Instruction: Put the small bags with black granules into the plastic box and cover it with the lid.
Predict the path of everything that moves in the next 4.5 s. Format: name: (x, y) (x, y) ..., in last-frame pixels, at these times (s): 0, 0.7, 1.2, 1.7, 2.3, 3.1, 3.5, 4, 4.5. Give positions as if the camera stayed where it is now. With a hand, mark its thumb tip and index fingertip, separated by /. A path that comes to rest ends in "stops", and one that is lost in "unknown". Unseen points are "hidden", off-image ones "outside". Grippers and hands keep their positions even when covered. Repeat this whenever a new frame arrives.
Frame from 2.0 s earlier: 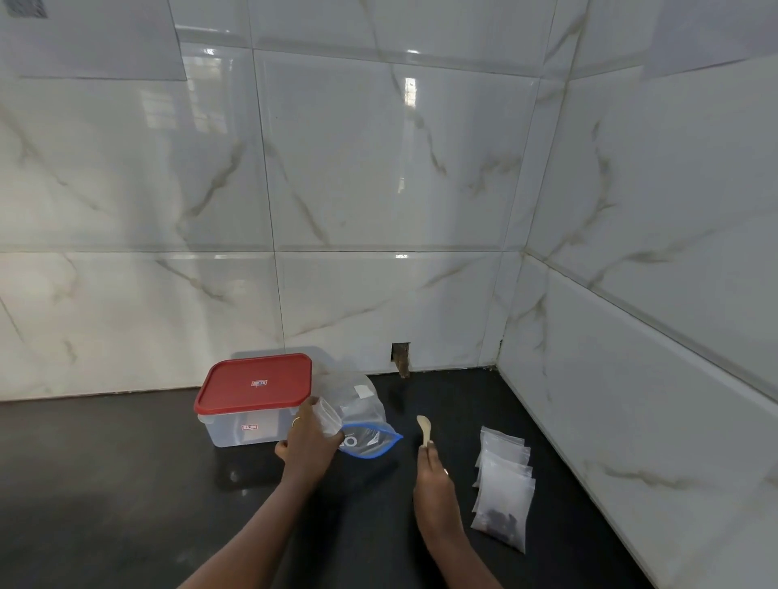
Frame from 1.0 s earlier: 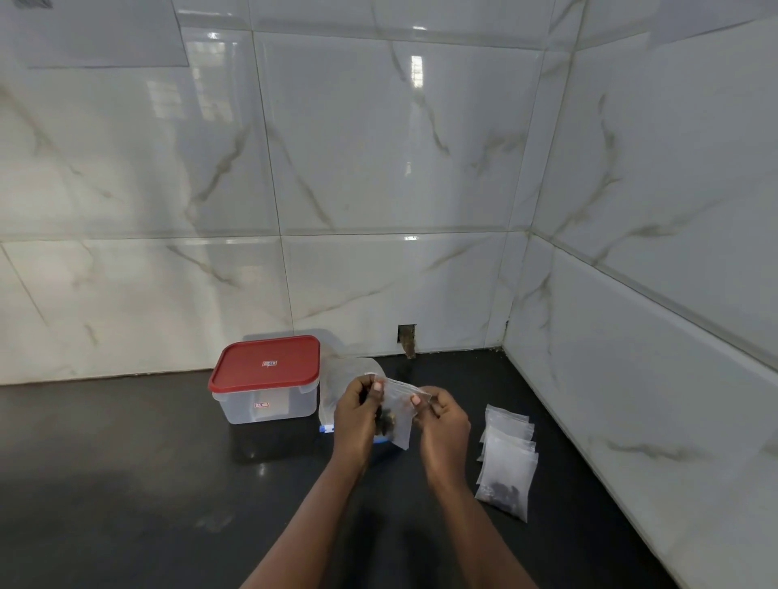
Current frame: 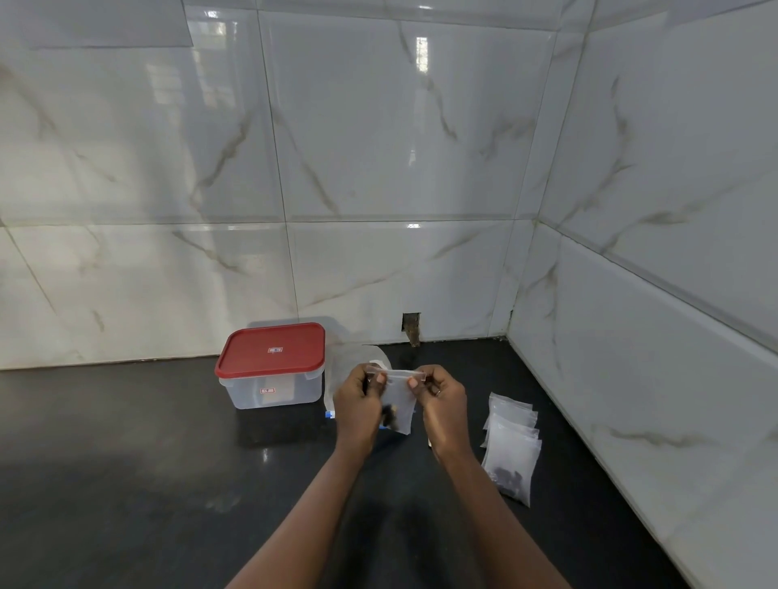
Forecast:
large zip bag with blue seal: (349, 370) (349, 370) (349, 370) (349, 370) (349, 370) (349, 370) (349, 370) (360, 370) (378, 364)
small bag of black granules: (396, 401) (404, 406) (427, 403) (448, 412) (487, 439) (517, 464) (495, 469) stops
left hand: (378, 375)/(386, 376) (398, 384)/(401, 378) (414, 380)/(415, 378) (424, 390)/(424, 385) (451, 407)/(463, 410) (483, 432)/(488, 419) (416, 362)/(418, 350) (322, 365)/(325, 360) (335, 369)/(337, 360)
right hand: (411, 379)/(409, 379) (407, 377)/(404, 376) (423, 380)/(424, 382) (465, 394)/(460, 389) (501, 426)/(496, 426) (537, 458)/(533, 453) (480, 411)/(478, 398) (331, 441)/(336, 416) (413, 326)/(408, 324)

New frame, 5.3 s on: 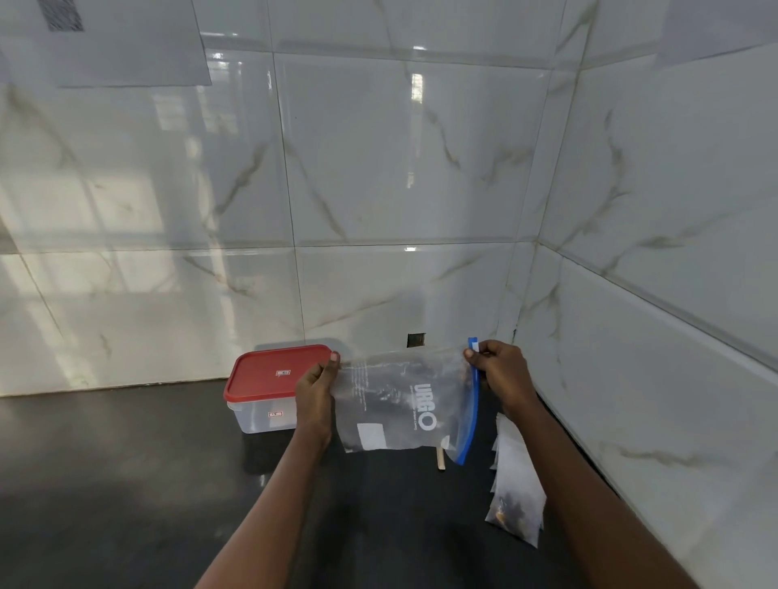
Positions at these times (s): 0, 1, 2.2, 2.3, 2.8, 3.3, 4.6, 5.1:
large zip bag with blue seal: (404, 401) (416, 415) (386, 447) (386, 446) (385, 468) (387, 466) (402, 421) (386, 388)
left hand: (337, 357)/(342, 377) (361, 439)/(367, 440) (349, 460)/(347, 483) (352, 468)/(350, 488) (341, 527)/(345, 517) (359, 505)/(370, 478) (403, 362)/(388, 319) (392, 304)/(399, 304)
right hand: (464, 349)/(465, 358) (456, 406)/(457, 404) (428, 448)/(443, 460) (420, 463)/(437, 481) (431, 501)/(431, 496) (415, 494)/(416, 474) (406, 386)/(406, 372) (431, 418)/(431, 402)

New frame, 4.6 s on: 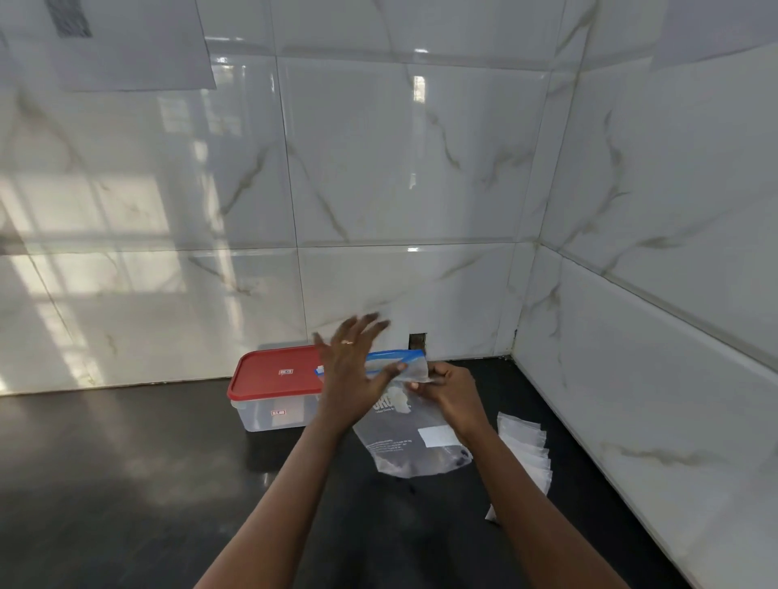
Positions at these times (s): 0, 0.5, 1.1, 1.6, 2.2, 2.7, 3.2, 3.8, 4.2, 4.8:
large zip bag with blue seal: (404, 419) (388, 387) (413, 410) (402, 394) (401, 401) (397, 409) (390, 394) (390, 383) (403, 356) (415, 341)
left hand: (404, 360)/(390, 319) (393, 303)/(400, 303) (431, 332)/(437, 320) (350, 335)/(350, 326) (357, 328)/(354, 324) (372, 345)/(380, 340) (348, 330)/(358, 328) (340, 324)/(346, 320) (372, 354)/(373, 353) (386, 341)/(379, 334)
right hand: (407, 384)/(407, 371) (431, 416)/(432, 401) (423, 351)/(415, 347) (431, 340)/(424, 340) (446, 335)/(448, 327) (378, 333)/(379, 332) (423, 334)/(421, 339) (436, 366)/(431, 364) (443, 332)/(441, 333) (445, 323)/(447, 326)

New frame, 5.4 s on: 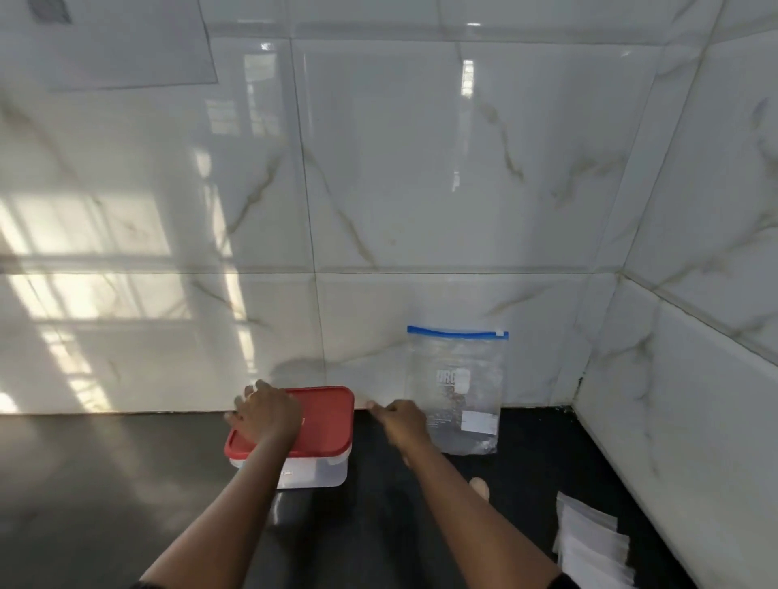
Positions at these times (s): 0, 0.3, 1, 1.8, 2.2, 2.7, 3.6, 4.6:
clear plastic box: (304, 465) (307, 476) (377, 583) outside outside (369, 571) stops
red plastic lid: (300, 423) (306, 430) (380, 523) (377, 532) (369, 560) (452, 471) (320, 459) (316, 472)
left hand: (279, 398)/(262, 392) (259, 431)/(254, 429) (308, 491)/(306, 483) outside/(310, 496) outside/(316, 498) outside/(319, 495) (282, 476)/(272, 475) (537, 509)/(550, 494)
right hand: (367, 400)/(380, 420) (354, 439)/(356, 446) (456, 549)/(461, 527) (303, 576)/(348, 549) (304, 518)/(329, 540) (493, 368)/(482, 410) (372, 473)/(376, 479) (587, 540)/(583, 536)

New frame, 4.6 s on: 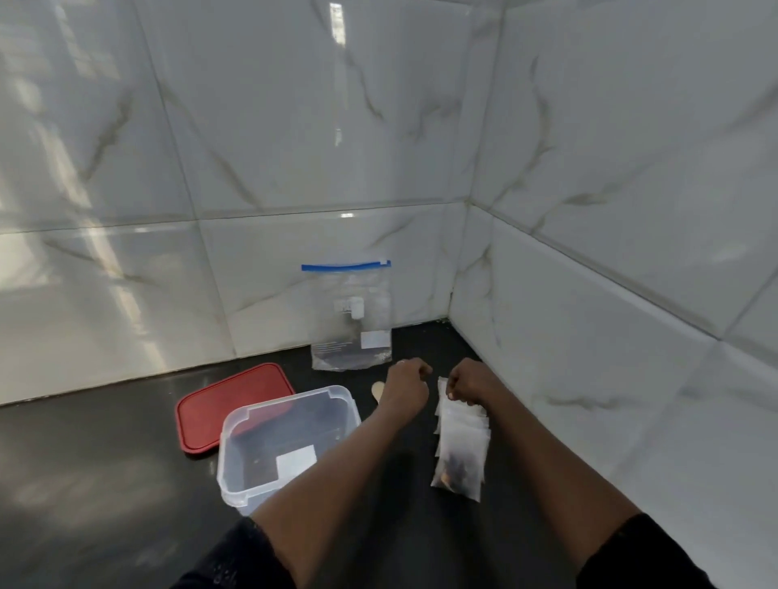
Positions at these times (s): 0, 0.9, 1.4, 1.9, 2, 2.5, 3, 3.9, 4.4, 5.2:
small bag of black granules: (459, 463) (421, 428) (306, 393) (272, 449) (271, 453) (271, 451) (271, 449) (271, 449) (271, 449) hidden
small bag of black granules: hidden (462, 436) (354, 376) (319, 435) (318, 437) (319, 435) (319, 435) (319, 435) (319, 435) hidden
small bag of black granules: hidden hidden (465, 436) (465, 436) (465, 436) (465, 436) (465, 436) (455, 428) (342, 385) (272, 453)
small bag of black granules: hidden hidden hidden (462, 401) (462, 401) (462, 401) (465, 407) (470, 419) (367, 362) (317, 437)
left hand: (418, 381)/(427, 370) (413, 402)/(409, 404) (293, 370)/(311, 364) (264, 429)/(274, 423) (266, 429)/(276, 421) (329, 366)/(332, 365) (440, 393)/(446, 386) (447, 403)/(436, 400) (335, 349)/(347, 343) (282, 418)/(282, 406)
right hand: (455, 396)/(453, 396) (457, 415)/(452, 412) (356, 354)/(342, 347) (323, 413)/(324, 420) (318, 414)/(318, 417) (346, 360)/(342, 359) (461, 382)/(454, 385) (461, 390)/(469, 393) (372, 324)/(352, 329) (311, 399)/(304, 396)

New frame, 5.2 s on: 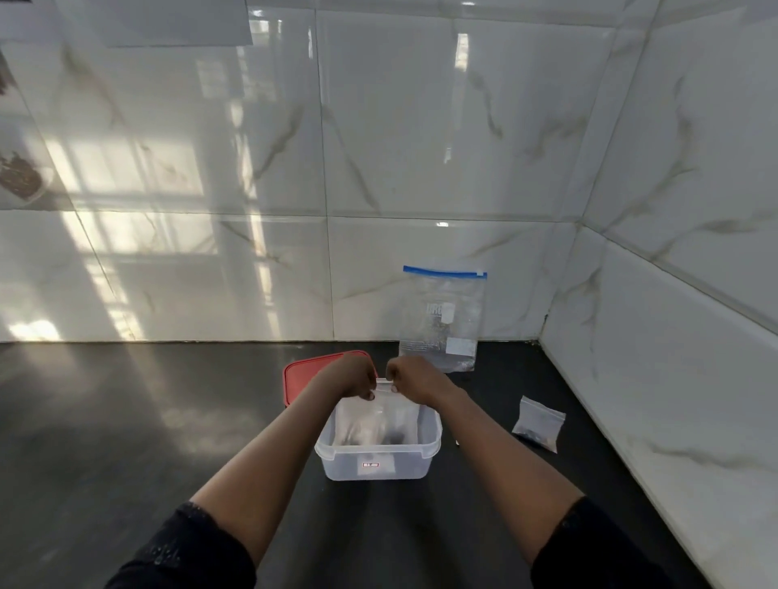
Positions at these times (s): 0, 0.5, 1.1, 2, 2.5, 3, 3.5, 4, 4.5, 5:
red plastic lid: (319, 374) (319, 374) (319, 374) (319, 374) (319, 374) (319, 374) (332, 376) (339, 353) (369, 379) (382, 409)
small bag of black granules: (539, 424) (539, 424) (538, 429) (495, 384) (389, 401) (378, 419) (378, 428) (378, 428) (378, 428) hidden
left hand: (369, 396)/(370, 386) (480, 380)/(481, 367) (526, 418)/(517, 402) (478, 355)/(479, 365) (383, 374)/(389, 368) (371, 380)/(368, 384) (294, 383)/(294, 390) (281, 349)/(295, 364) (319, 378)/(320, 366) (326, 378)/(330, 386)
right hand: (397, 385)/(391, 381) (499, 378)/(494, 377) (550, 416)/(551, 413) (494, 365)/(493, 363) (402, 379)/(395, 378) (387, 397)/(398, 385) (365, 365)/(374, 366) (391, 325)/(388, 343) (412, 360)/(411, 356) (438, 377)/(431, 386)

